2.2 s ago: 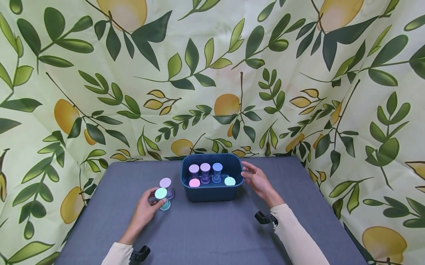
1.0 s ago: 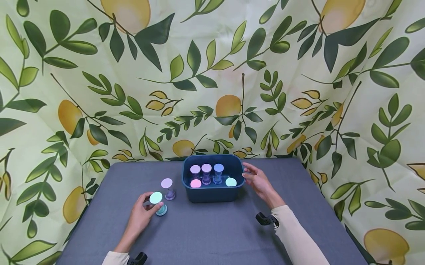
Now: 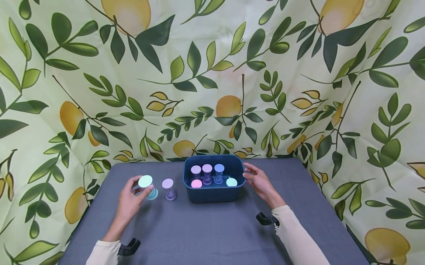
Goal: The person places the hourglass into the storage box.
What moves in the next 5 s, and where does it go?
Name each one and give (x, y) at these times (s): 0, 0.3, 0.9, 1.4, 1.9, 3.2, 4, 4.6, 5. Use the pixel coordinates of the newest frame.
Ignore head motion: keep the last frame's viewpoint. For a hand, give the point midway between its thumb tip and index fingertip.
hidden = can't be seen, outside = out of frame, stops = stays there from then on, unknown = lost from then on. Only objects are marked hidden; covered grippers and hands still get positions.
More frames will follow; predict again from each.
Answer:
mint green hourglass: (149, 188) (152, 178) (169, 167) (184, 166) (195, 163) (218, 176) (219, 182) stops
left hand: (148, 183) (152, 174) (170, 163) (185, 161) (197, 158) (221, 175) (222, 184) stops

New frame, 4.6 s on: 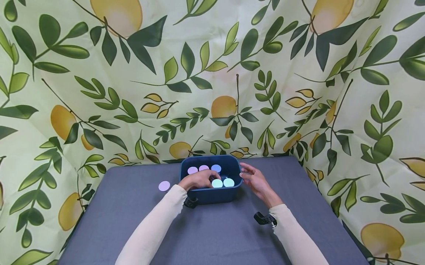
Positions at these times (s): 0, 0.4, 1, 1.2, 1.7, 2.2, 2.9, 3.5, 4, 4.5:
left hand: (219, 187) (219, 188) (219, 187) (219, 187) (218, 186) (213, 179) (204, 175) (189, 169) (173, 166) (163, 171)

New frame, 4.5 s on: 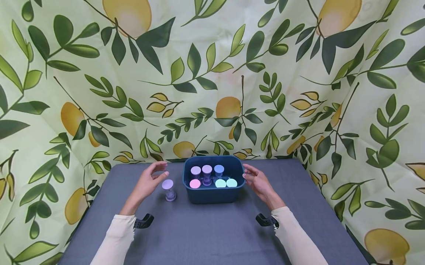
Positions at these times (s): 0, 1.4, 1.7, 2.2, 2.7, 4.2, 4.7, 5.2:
light purple hourglass: (169, 190) (169, 190) (165, 190) (163, 190) (162, 187) (168, 170) (181, 164) (194, 162)
left hand: (168, 169) (169, 186) (169, 187) (167, 188) (164, 185) (170, 165) (182, 160) (196, 160)

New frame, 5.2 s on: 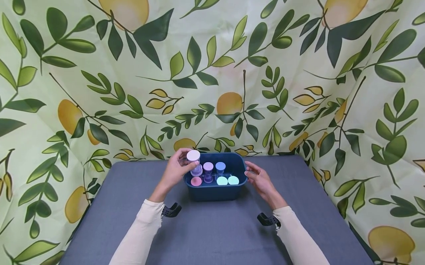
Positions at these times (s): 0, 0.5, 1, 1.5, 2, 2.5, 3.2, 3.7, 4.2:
light purple hourglass: (195, 163) (205, 168) (208, 173) (208, 175) (211, 178) (209, 181) stops
left hand: (196, 158) (207, 164) (211, 170) (212, 173) (213, 178) (212, 182) (211, 185) (212, 185) (212, 180)

